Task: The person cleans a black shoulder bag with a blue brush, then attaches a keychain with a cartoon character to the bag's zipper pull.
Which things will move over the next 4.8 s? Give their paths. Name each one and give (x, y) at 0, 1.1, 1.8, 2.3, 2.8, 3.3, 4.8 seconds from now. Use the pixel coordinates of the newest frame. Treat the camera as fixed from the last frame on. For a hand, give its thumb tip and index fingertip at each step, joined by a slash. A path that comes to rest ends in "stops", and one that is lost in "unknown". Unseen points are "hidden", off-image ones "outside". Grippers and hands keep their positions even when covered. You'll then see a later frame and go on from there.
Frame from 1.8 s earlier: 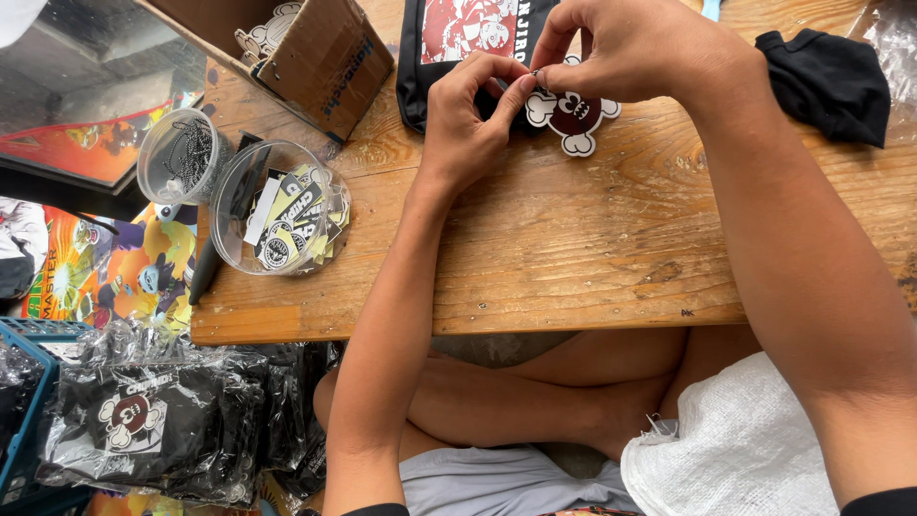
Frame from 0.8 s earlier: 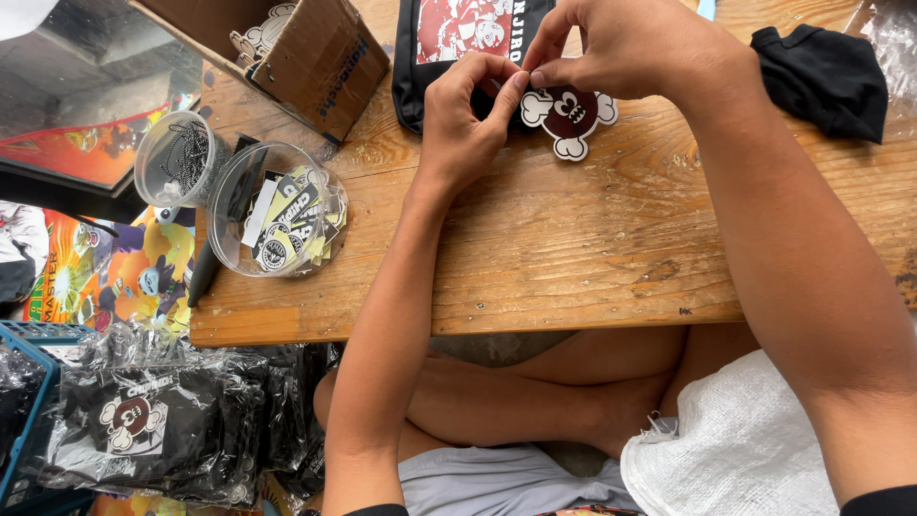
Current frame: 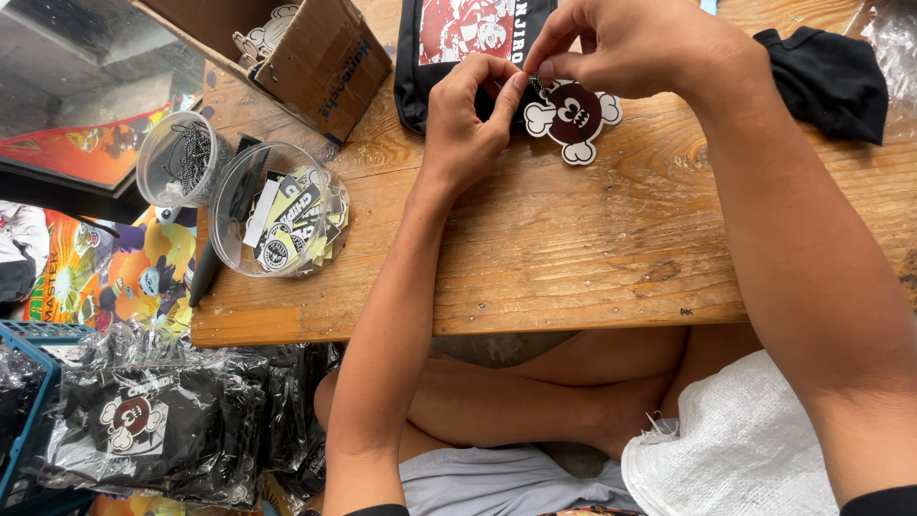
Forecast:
left hand: (523, 83)/(519, 95) (519, 80)/(517, 91) (521, 80)/(517, 87) (520, 80)/(515, 90) (531, 88)/(522, 94) (533, 97)/(531, 99) (475, 117)/(505, 67)
right hand: (553, 79)/(527, 98) (534, 91)/(536, 98) (539, 76)/(535, 74) (531, 85)/(529, 71) (539, 78)/(526, 63) (555, 80)/(541, 59) (612, 46)/(575, 28)

